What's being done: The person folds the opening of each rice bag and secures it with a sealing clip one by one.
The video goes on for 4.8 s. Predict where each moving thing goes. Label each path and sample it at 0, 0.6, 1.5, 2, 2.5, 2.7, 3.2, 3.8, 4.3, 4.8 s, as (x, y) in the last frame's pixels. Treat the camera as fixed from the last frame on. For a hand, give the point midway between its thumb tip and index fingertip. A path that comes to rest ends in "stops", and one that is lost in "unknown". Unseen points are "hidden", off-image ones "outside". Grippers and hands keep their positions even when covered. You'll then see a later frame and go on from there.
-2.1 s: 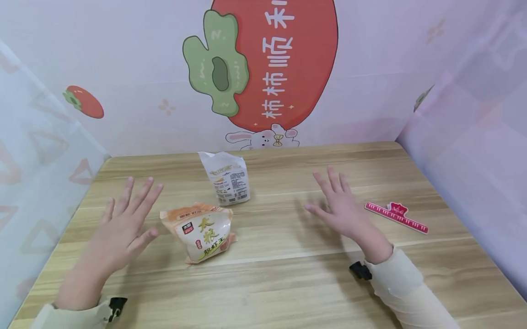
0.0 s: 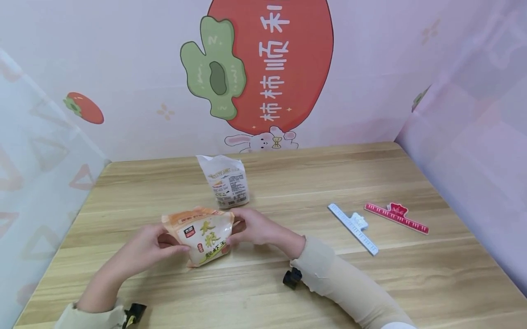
orange and white rice bag: (203, 237) (218, 234) (248, 234) (260, 240) stops
left hand: (186, 244) (204, 239) (234, 239) (247, 244) (247, 231) (255, 223) (265, 218) stops
right hand: (222, 234) (235, 231) (264, 235) (277, 242) (277, 225) (274, 223) (272, 219) (268, 213) (268, 215) (267, 219)

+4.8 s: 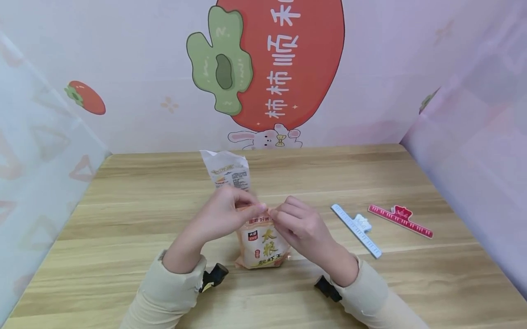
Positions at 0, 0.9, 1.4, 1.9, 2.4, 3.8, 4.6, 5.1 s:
right hand: (271, 218) (274, 219) (276, 220) (277, 220) (277, 221) (274, 226) (277, 227) (280, 226)

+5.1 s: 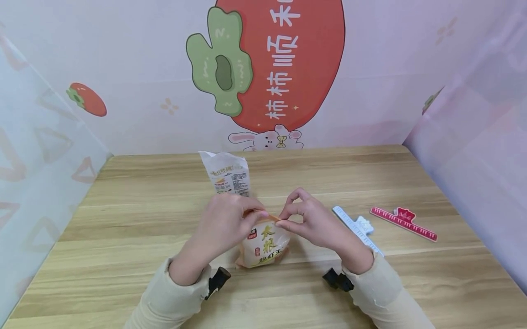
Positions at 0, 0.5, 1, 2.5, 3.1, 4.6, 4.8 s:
right hand: (279, 228) (282, 228) (284, 227) (288, 232) (272, 226) (320, 219) (335, 215)

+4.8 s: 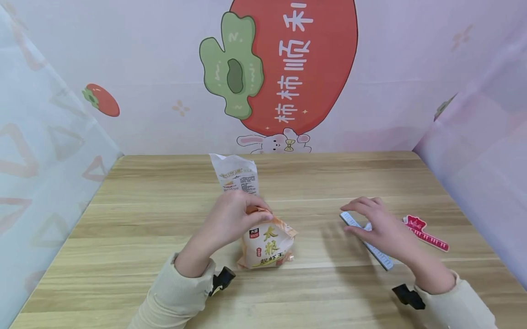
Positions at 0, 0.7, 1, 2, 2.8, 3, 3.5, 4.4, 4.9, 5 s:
blue sealing clip: (367, 240) (367, 240) (369, 239) (372, 233) (352, 224) (343, 223) (324, 229) (311, 237) (308, 233) (307, 232)
right hand: (344, 221) (370, 228) (371, 233) (367, 228) (348, 220) (339, 219) (321, 225) (313, 234) (308, 232) (307, 231)

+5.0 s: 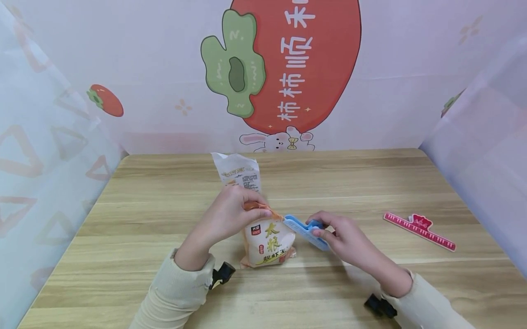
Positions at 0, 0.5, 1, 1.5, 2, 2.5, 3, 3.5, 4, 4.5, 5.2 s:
blue sealing clip: (307, 232) (303, 231) (299, 228) (297, 227) (294, 226) (293, 226) (291, 226) (288, 225) (284, 222) (280, 219) (278, 219)
left hand: (271, 216) (276, 219) (277, 220) (275, 218) (272, 218) (266, 217) (266, 217) (263, 225) (259, 226) (264, 224) (268, 222)
right hand: (310, 231) (306, 229) (302, 226) (302, 224) (298, 223) (298, 222) (295, 221) (294, 221) (290, 218) (287, 215) (284, 216)

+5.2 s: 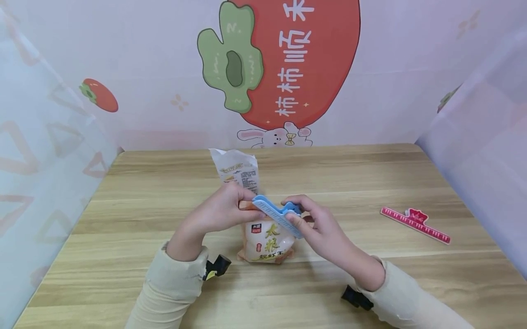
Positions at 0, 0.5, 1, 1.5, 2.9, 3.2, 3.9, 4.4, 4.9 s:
orange and white rice bag: (266, 236) (267, 236) (268, 235) (268, 234) (270, 232) (273, 228) (284, 219) (290, 213) (295, 209)
blue sealing clip: (278, 216) (277, 214) (279, 214) (280, 214) (280, 214) (286, 210) (297, 201) (302, 196) (309, 193)
left hand: (267, 218) (270, 215) (271, 217) (251, 225) (254, 242) (259, 239) (269, 229) (274, 224) (282, 218)
right hand: (284, 212) (292, 233) (295, 233) (289, 237) (285, 236) (289, 235) (300, 226) (305, 220) (311, 215)

